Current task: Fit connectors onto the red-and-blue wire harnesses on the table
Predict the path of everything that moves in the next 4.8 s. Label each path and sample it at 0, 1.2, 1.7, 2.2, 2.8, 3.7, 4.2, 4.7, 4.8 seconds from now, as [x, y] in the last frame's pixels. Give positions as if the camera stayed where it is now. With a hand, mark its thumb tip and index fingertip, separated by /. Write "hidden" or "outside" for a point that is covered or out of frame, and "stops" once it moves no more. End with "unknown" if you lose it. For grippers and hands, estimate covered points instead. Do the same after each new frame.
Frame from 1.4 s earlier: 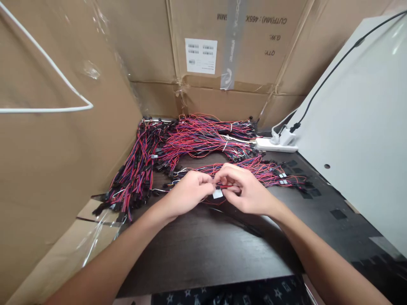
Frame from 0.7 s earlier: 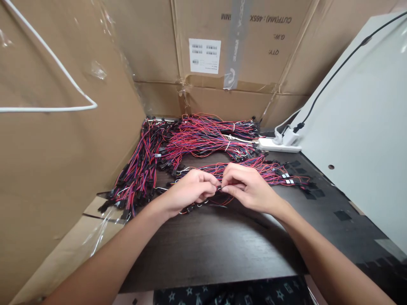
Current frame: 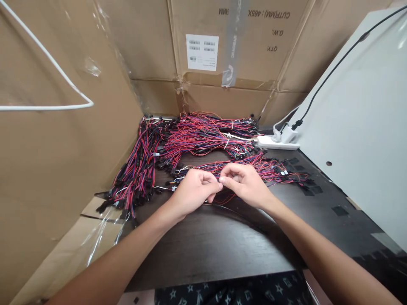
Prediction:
left hand: [222, 187]/[215, 197] [214, 177]/[213, 184] [219, 182]/[220, 184] [218, 183]/[220, 187] [220, 188]/[210, 192] [222, 183]/[216, 188] [219, 183]/[216, 190] [220, 182]/[219, 190] [221, 182]/[219, 190]
right hand: [220, 179]/[222, 184] [221, 183]/[221, 186] [222, 182]/[221, 186] [222, 182]/[221, 187] [228, 189]/[218, 188] [220, 179]/[224, 183] [221, 186]/[221, 192] [220, 184]/[225, 190] [219, 185]/[225, 191]

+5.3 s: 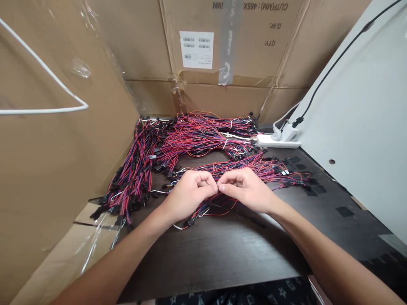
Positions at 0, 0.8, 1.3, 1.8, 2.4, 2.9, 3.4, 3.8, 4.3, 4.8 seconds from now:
red-and-blue wire harness with black connectors: [218, 186] [218, 180] [210, 175] [204, 178] [220, 186] [213, 178] [128, 167] [131, 174] hidden hidden
left hand: [219, 190]/[215, 195] [212, 182]/[212, 187] [203, 177]/[197, 178] [191, 175]/[194, 169] [227, 185]/[223, 211] [222, 181]/[220, 186] [143, 154]/[137, 146] [160, 156]/[161, 153] [204, 186]/[205, 190] [176, 148]/[173, 146]
right hand: [219, 189]/[220, 196] [224, 178]/[228, 188] [221, 186]/[230, 185] [225, 187]/[228, 192] [231, 176]/[230, 180] [252, 159]/[239, 151] [224, 184]/[221, 186] [217, 196]/[217, 200] [221, 188]/[219, 190] [240, 165]/[246, 172]

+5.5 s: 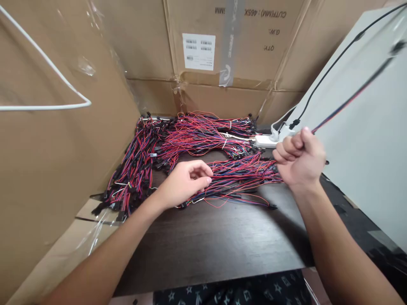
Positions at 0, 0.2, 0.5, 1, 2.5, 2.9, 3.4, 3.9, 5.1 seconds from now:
red-and-blue wire harness with black connectors: [299, 144] [307, 143] [301, 148] [296, 145] [308, 148] [261, 166] [226, 196] [226, 194] [218, 193]
left hand: [212, 180]/[212, 179] [221, 194]/[227, 189] [237, 208]/[247, 191] [235, 207]/[248, 194] [234, 191]/[236, 188] [223, 173]/[224, 175] [223, 199]/[221, 202] [217, 193]/[212, 192] [165, 165]/[163, 171]
right hand: [300, 127]/[298, 150] [321, 125]/[314, 153] [319, 130]/[311, 157] [304, 126]/[289, 153] [334, 123]/[294, 149] [254, 182]/[264, 192] [230, 201]/[238, 207] [243, 194]/[241, 196] [245, 196]/[242, 201]

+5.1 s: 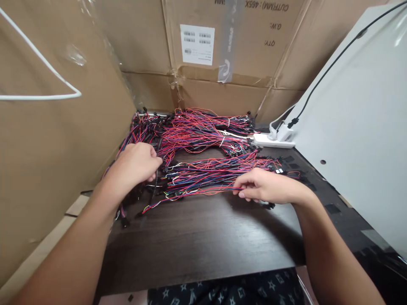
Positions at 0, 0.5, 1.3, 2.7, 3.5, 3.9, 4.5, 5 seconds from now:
red-and-blue wire harness with black connectors: [213, 191] [212, 192] [221, 187] [210, 204] [208, 216] [207, 217] [208, 216] [217, 195]
left hand: [160, 162]/[158, 168] [184, 156]/[180, 162] [217, 188]/[214, 190] [237, 186]/[234, 189] [234, 189]/[232, 195] [231, 189]/[226, 191] [235, 189]/[226, 195] [235, 189]/[223, 195]
right hand: [240, 194]/[238, 199] [239, 193]/[237, 200] [257, 183]/[248, 173] [245, 183]/[246, 177] [238, 188]/[235, 182] [231, 188]/[230, 182] [235, 188]/[236, 181] [252, 174]/[259, 167]

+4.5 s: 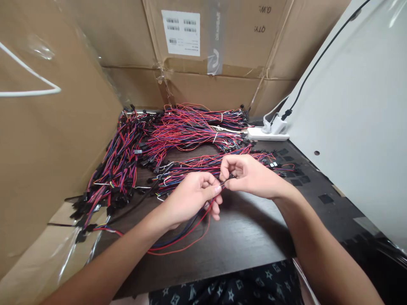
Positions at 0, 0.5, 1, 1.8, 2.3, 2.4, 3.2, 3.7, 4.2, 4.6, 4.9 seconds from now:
red-and-blue wire harness with black connectors: [200, 216] [209, 195] [206, 189] [202, 189] [204, 189] [204, 189] [204, 197] [205, 201] [206, 196] [210, 190] [212, 189]
left hand: [227, 187]/[219, 193] [227, 187]/[215, 193] [220, 184]/[211, 188] [215, 186]/[212, 189] [216, 184]/[219, 187] [217, 185]/[217, 188] [215, 194]/[218, 193] [224, 197]/[221, 199] [226, 190]/[216, 192] [224, 191]/[212, 194] [221, 190]/[211, 192]
right hand: [228, 186]/[228, 179] [245, 171]/[251, 163] [242, 171]/[240, 167] [232, 175]/[235, 177] [231, 177]/[236, 180] [231, 178]/[236, 181] [226, 184]/[229, 188] [226, 192]/[233, 196] [216, 186]/[224, 182] [236, 169]/[241, 168] [247, 163]/[252, 164]

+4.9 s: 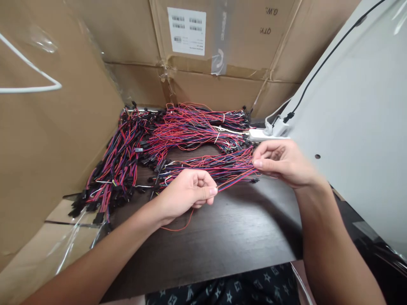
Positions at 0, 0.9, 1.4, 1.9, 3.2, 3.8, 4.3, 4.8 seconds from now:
red-and-blue wire harness with black connectors: [215, 190] [212, 185] [214, 181] [213, 183] [215, 183] [214, 183] [213, 189] [214, 189]
left hand: [224, 191]/[213, 192] [210, 186]/[211, 192] [205, 184]/[212, 185] [202, 185]/[210, 187] [213, 182]/[206, 188] [211, 182]/[214, 185] [213, 186]/[212, 191] [216, 189]/[213, 192]
right hand: [251, 164]/[256, 166] [239, 170]/[243, 178] [236, 179]/[236, 183] [236, 178]/[233, 187] [226, 175]/[232, 182] [219, 179]/[223, 187] [214, 187]/[217, 194] [215, 187]/[220, 194]

